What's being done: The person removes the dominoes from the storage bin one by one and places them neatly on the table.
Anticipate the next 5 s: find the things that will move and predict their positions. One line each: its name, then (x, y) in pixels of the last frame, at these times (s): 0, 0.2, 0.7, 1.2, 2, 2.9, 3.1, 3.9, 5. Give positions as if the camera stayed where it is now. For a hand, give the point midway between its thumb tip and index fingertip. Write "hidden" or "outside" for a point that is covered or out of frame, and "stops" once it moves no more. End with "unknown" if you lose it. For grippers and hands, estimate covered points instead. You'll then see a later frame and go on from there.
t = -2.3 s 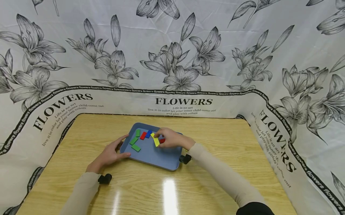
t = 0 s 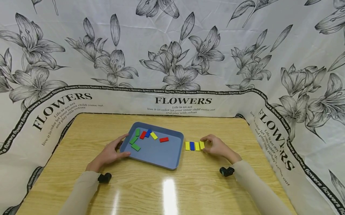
right hand: (207, 145) (206, 146) (206, 146) (206, 146) (206, 146) (196, 135) (187, 131) (166, 129) (155, 138)

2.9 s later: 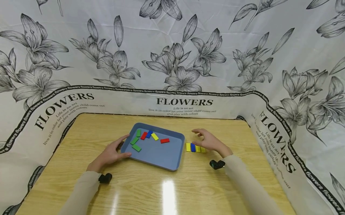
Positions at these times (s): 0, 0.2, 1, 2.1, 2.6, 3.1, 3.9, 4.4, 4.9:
yellow domino: (155, 137) (155, 137) (155, 137) (153, 138) (150, 142) (150, 142) (150, 143) (152, 139) (161, 137)
right hand: (197, 136) (189, 132) (167, 130) (156, 139) (155, 141) (155, 141) (155, 142) (157, 139) (165, 137)

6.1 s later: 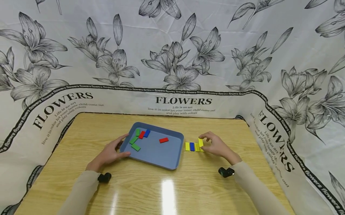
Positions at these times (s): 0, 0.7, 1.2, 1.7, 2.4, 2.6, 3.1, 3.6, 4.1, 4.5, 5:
yellow domino: (201, 143) (207, 147) stops
right hand: (205, 142) (212, 147) (212, 147) (211, 147) (211, 147) (211, 147) (211, 147) (211, 146) (206, 135) (195, 130) (175, 129)

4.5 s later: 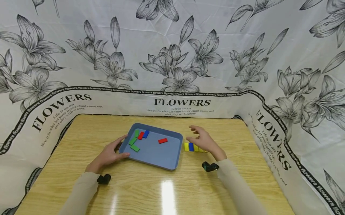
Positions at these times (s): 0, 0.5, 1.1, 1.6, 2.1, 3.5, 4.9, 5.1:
red domino: (163, 141) (163, 141) (161, 140) (152, 143) (149, 143) stops
right hand: (193, 131) (173, 131) (161, 137) (154, 141) stops

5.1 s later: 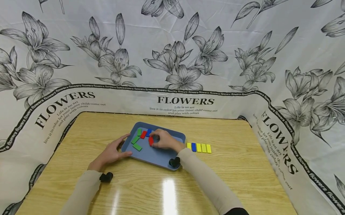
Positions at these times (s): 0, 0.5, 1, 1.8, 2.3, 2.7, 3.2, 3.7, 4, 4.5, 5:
red domino: (151, 141) (154, 135) (164, 132) (193, 136) (209, 140) (213, 144) (214, 147) stops
right hand: (156, 140) (159, 135) (169, 132) (197, 136) (213, 141) (217, 144) (218, 147) stops

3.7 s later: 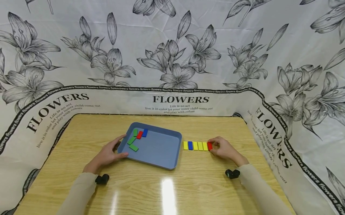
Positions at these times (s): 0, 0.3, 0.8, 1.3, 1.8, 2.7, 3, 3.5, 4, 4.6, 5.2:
right hand: (214, 145) (214, 145) (214, 145) (214, 145) (214, 145) (202, 131) (187, 127) (161, 127) (148, 135) (142, 144) (140, 146)

